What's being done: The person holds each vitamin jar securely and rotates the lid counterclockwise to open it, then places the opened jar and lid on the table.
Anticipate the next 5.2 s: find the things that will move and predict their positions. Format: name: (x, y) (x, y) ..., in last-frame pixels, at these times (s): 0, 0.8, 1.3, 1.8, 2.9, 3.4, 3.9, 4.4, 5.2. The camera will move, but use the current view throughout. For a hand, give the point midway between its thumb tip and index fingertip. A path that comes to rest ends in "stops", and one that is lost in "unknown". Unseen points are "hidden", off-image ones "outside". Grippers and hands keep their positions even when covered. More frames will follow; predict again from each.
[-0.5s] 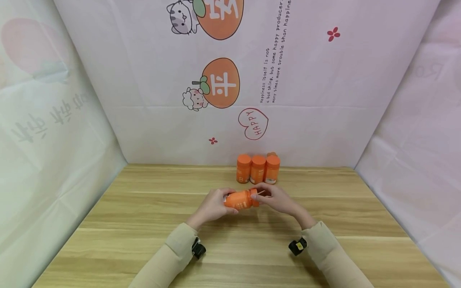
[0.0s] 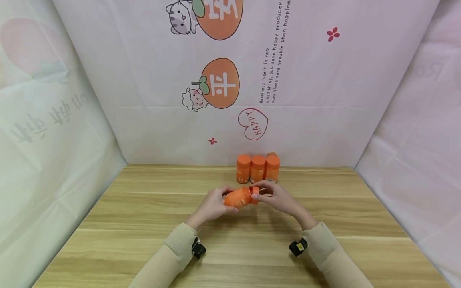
orange vitamin jar: (238, 198) (232, 192) (227, 190) (222, 188) (211, 183) (207, 183) (204, 182) (201, 180) (197, 177)
orange jar lid: (255, 195) (260, 193) (266, 191) (271, 190) (279, 189) (283, 189) (288, 188) (291, 186) (295, 184)
left hand: (242, 202) (236, 197) (231, 194) (227, 192) (216, 185) (213, 184) (210, 182) (207, 181) (202, 179)
right hand: (256, 192) (262, 192) (268, 189) (273, 188) (281, 187) (285, 188) (289, 187) (293, 186) (297, 182)

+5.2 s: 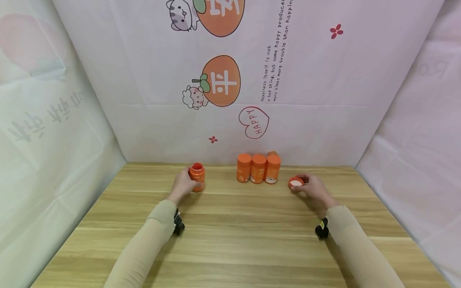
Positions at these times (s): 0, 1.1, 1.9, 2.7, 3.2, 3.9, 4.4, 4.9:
left hand: (203, 178) (197, 175) (195, 174) (195, 175) (194, 177) (192, 182) (196, 188) (200, 188)
right hand: (298, 182) (303, 180) (305, 179) (306, 179) (309, 178) (315, 181) (316, 186) (311, 191)

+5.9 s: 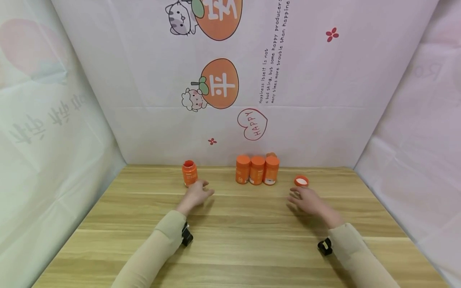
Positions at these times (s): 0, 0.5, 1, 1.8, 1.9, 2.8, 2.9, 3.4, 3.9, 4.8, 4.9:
left hand: (215, 187) (222, 184) (228, 182) (234, 179) (236, 178) (245, 175) stops
right hand: (293, 192) (288, 191) (282, 192) (275, 193) stops

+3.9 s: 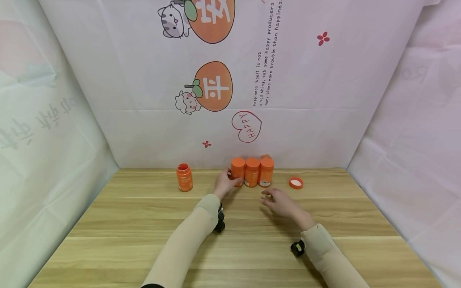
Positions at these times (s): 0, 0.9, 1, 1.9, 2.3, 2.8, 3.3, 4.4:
orange vitamin jar: (238, 174) (237, 176) (237, 176) (235, 180) (236, 182) (235, 186) (234, 189) (236, 199)
orange jar lid: (238, 163) (238, 164) (238, 164) (237, 168) (241, 172) (243, 177) (244, 181) (247, 191)
left hand: (242, 176) (243, 175) (243, 176) (239, 182) (241, 185) (240, 189) (239, 192) (240, 203)
right hand: (266, 196) (267, 196) (267, 196) (265, 195) (263, 194) (263, 194) (260, 193) (254, 189)

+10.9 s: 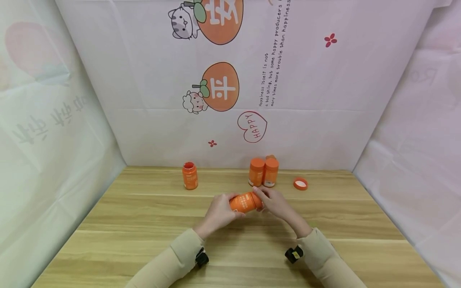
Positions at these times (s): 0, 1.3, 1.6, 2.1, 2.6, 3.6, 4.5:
right hand: (257, 192) (256, 194) (258, 196) (258, 199) (260, 202) (259, 190) (258, 195)

